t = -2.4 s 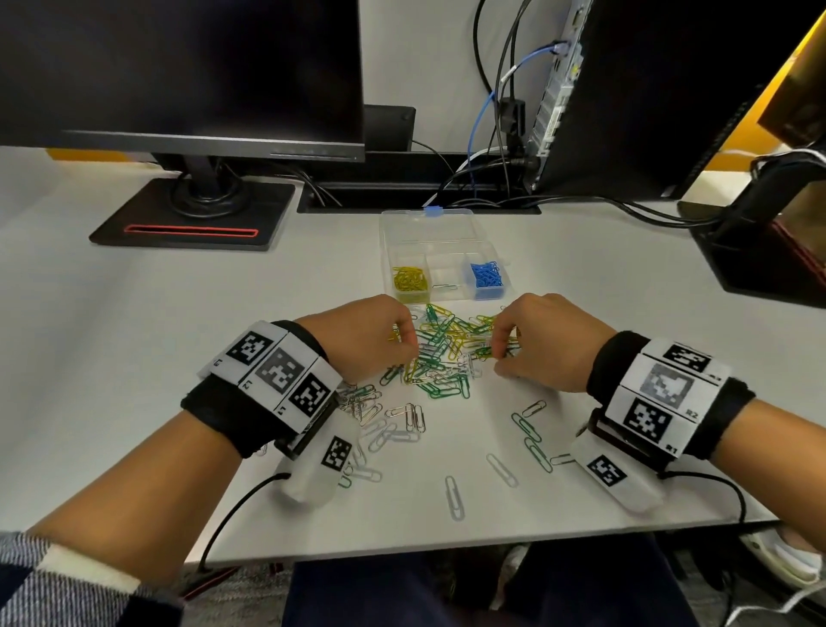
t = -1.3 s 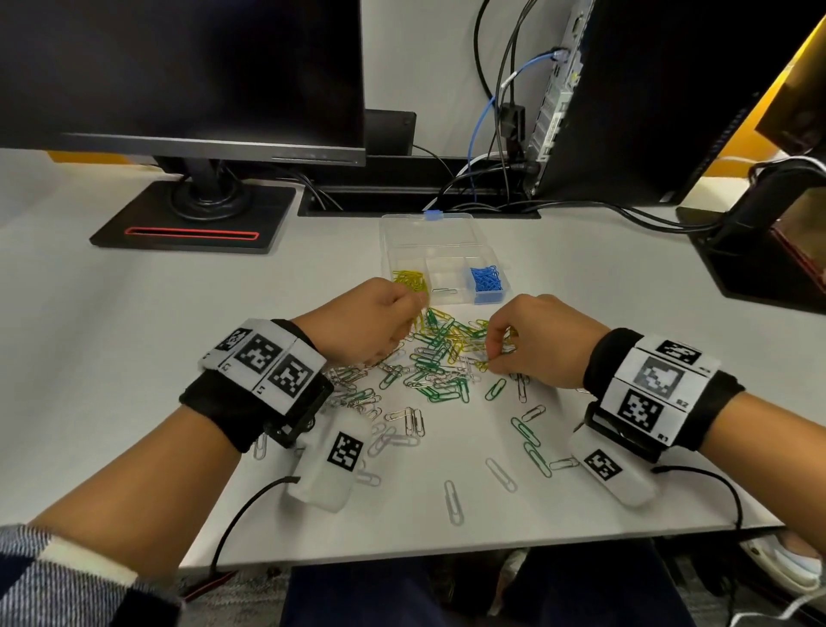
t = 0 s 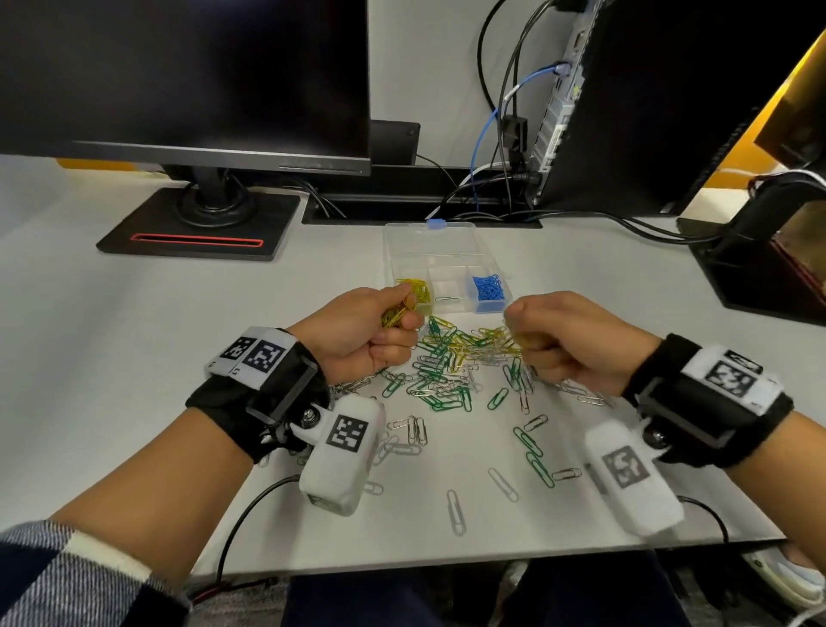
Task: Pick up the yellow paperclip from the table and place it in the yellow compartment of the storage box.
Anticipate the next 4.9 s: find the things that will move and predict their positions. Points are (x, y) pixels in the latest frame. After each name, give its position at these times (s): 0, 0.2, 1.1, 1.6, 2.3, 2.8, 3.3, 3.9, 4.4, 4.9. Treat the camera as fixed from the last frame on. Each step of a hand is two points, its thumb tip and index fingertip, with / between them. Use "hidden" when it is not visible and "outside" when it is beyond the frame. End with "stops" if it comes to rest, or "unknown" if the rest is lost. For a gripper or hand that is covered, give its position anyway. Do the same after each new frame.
bunch of yellow paperclips: (396, 313) (393, 312) (368, 295) (354, 287) (354, 289) (355, 290) (351, 303) stops
bunch of yellow paperclips: hidden (574, 324) (455, 269) (406, 246) (412, 286) stops
left hand: (411, 288)/(409, 302) (410, 295)/(405, 303) (366, 278)/(366, 283) (364, 271)/(365, 279) (364, 274)/(366, 280) stops
right hand: (507, 319)/(531, 326) (551, 303)/(559, 311) (427, 200)/(422, 226) (410, 229)/(396, 226) (423, 229)/(409, 221) (426, 227)/(408, 219) (430, 236)/(409, 222) (397, 269)/(398, 270) (422, 263)/(408, 271) (433, 248)/(421, 256)

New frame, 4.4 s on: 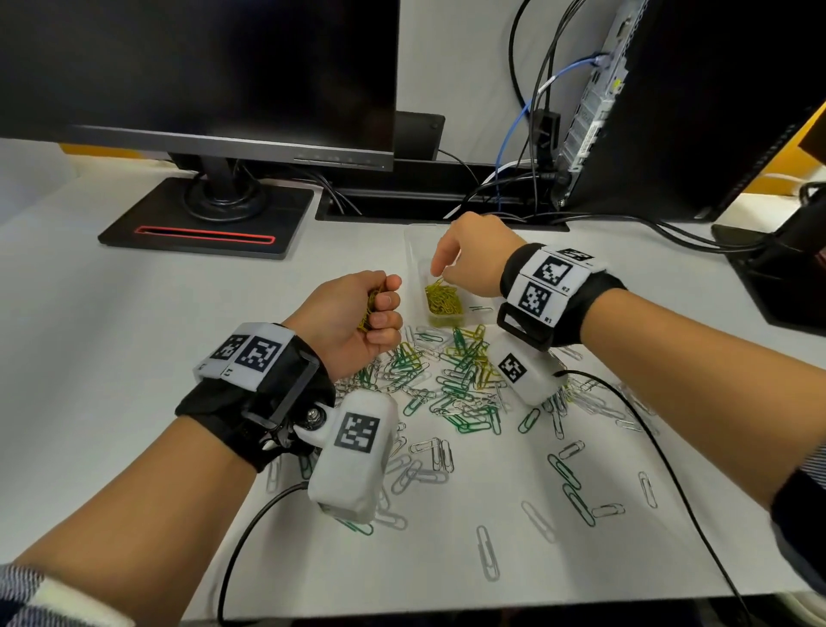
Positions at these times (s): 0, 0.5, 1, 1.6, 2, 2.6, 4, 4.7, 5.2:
bunch of yellow paperclips: (369, 310) (366, 308) (409, 289) (455, 269) (443, 294) (443, 294) (449, 304) (454, 309) hidden
left hand: (385, 280)/(395, 287) (381, 281)/(393, 282) (453, 211)/(457, 230) (461, 219)/(477, 250) (438, 214)/(460, 233) (424, 263)/(453, 261) (448, 301)/(464, 285) (459, 302)/(465, 289) (484, 316)/(497, 324)
right hand: (445, 268)/(431, 276) (460, 253)/(446, 261) (556, 298)/(537, 305) (573, 307)/(550, 313) (577, 311)/(556, 315) (589, 315)/(568, 320) (592, 323)/(571, 330) (582, 331)/(563, 337) (543, 353)/(539, 346)

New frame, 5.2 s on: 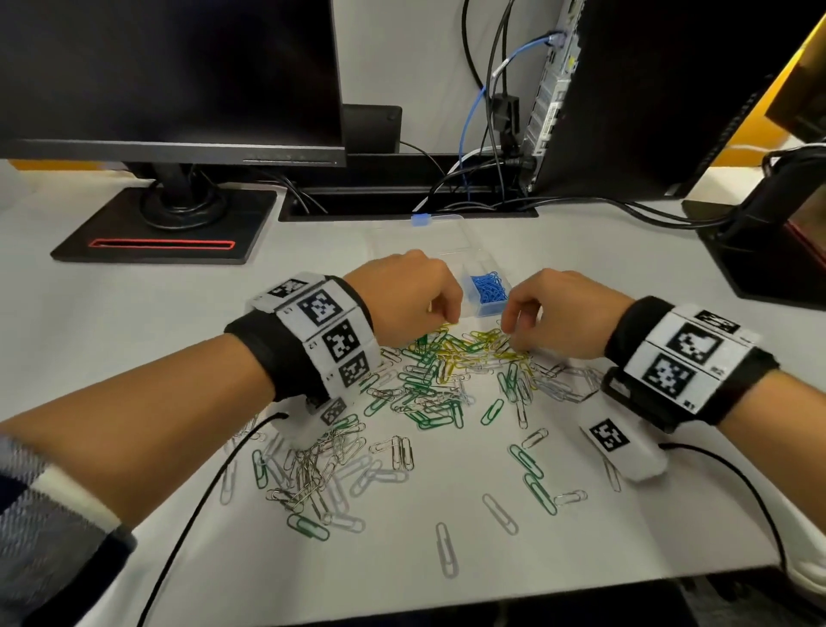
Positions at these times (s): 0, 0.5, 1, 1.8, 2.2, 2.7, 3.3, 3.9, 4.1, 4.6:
yellow paperclip: hidden hidden hidden hidden (493, 338) (532, 274) hidden hidden hidden hidden
left hand: (444, 308)/(458, 316) (457, 323)/(453, 313) (455, 286)/(451, 290) (449, 300)/(445, 309) (457, 318)/(454, 307) (454, 263)/(445, 266) (446, 248)/(450, 256) (468, 310)/(456, 310) (470, 331)/(455, 316) (456, 314)/(443, 316)
right hand: (507, 342)/(503, 335) (490, 340)/(487, 334) (504, 320)/(503, 322) (522, 317)/(514, 321) (498, 339)/(503, 337) (537, 278)/(531, 282) (521, 272)/(538, 289) (482, 332)/(489, 333) (481, 332)/(489, 333) (500, 303)/(516, 314)

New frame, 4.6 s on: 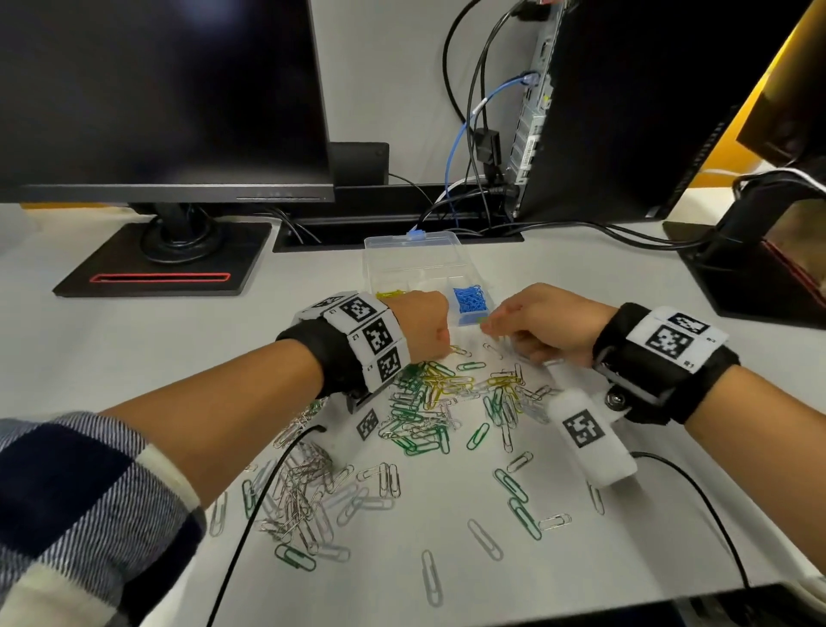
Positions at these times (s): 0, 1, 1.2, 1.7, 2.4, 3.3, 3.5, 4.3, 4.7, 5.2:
yellow paperclip: hidden hidden hidden hidden hidden (582, 315) (599, 323) hidden hidden hidden
yellow paperclip: hidden hidden hidden hidden hidden hidden hidden (431, 371) (470, 358) (531, 337)
left hand: (443, 339)/(431, 341) (451, 352)/(441, 353) (439, 370)/(435, 363) (436, 370)/(434, 361) (433, 377)/(426, 377) (429, 378)/(425, 368) (430, 376)/(423, 373) (385, 308)/(375, 300) (404, 313)/(397, 326) (407, 353)/(391, 361)
right hand: (483, 328)/(499, 339) (507, 352)/(504, 362) (493, 377)/(495, 374) (486, 373)/(486, 372) (483, 366)/(489, 367) (543, 310)/(578, 320) (548, 309)/(571, 324) (430, 364)/(432, 364) (438, 350)/(455, 367) (534, 342)/(566, 349)

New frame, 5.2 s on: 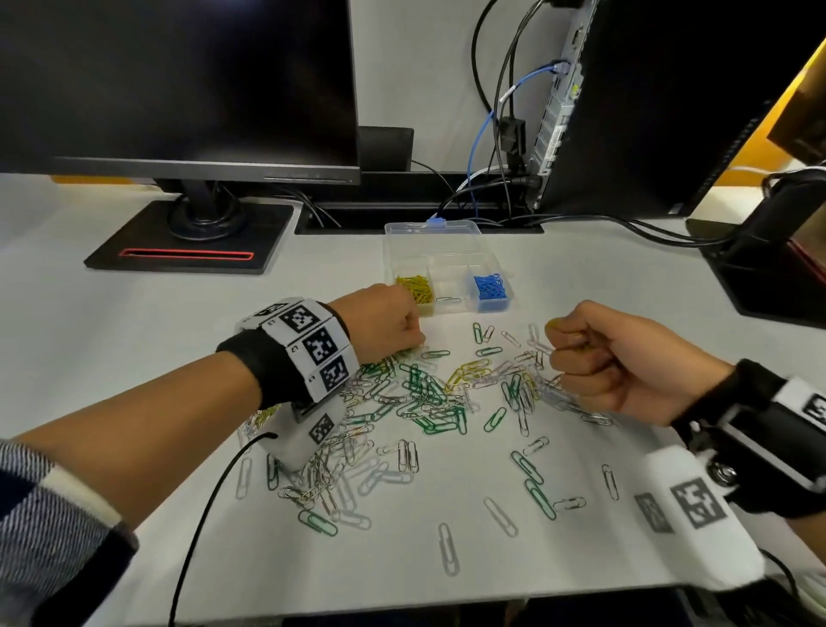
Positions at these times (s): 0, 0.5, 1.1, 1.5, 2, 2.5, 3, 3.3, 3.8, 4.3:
yellow paperclip: (554, 323) (564, 338) (562, 325) (564, 326) (565, 323) (559, 315) hidden hidden hidden hidden
left hand: (427, 336)/(411, 344) (432, 328)/(433, 339) (417, 285)/(400, 314) (411, 294)/(397, 317) (406, 271)/(412, 295) (369, 256)/(356, 267) (471, 375)/(447, 364) (460, 375)/(444, 369) (463, 366)/(448, 359) (458, 362)/(440, 356)
right hand: (556, 328)/(589, 336) (564, 345)/(596, 356) (565, 327)/(597, 342) (568, 328)/(599, 345) (571, 327)/(601, 344) (554, 314)/(543, 316) (543, 309)/(539, 310) (547, 325)/(537, 324) (567, 314)/(576, 324) (560, 325)/(538, 317)

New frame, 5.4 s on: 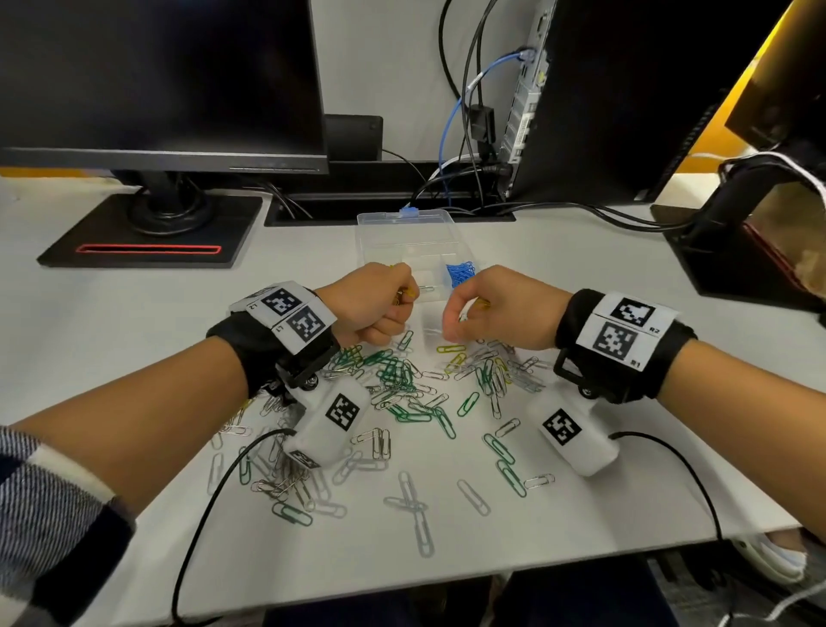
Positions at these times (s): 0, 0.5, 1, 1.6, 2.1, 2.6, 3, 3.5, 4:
small bunch of yellow paperclips: (407, 293) (385, 292) (389, 296) hidden hidden hidden hidden (366, 266) hidden
yellow paperclip: (450, 349) (445, 346) (444, 343) (600, 308) hidden hidden hidden hidden hidden
left hand: (409, 289)/(401, 293) (399, 279)/(397, 284) (415, 288)/(419, 285) (464, 352)/(449, 338) (444, 289)/(433, 285) (424, 280)/(430, 280) (445, 281)/(449, 304) (377, 234)/(390, 265) (335, 305)/(336, 331)
right hand: (446, 331)/(448, 334) (454, 337)/(457, 340) (441, 342)/(451, 343) (577, 308)/(585, 310) (560, 304)/(577, 312) (498, 350)/(508, 356) (508, 344)/(513, 345) (505, 358)/(518, 361) (512, 355)/(525, 358)

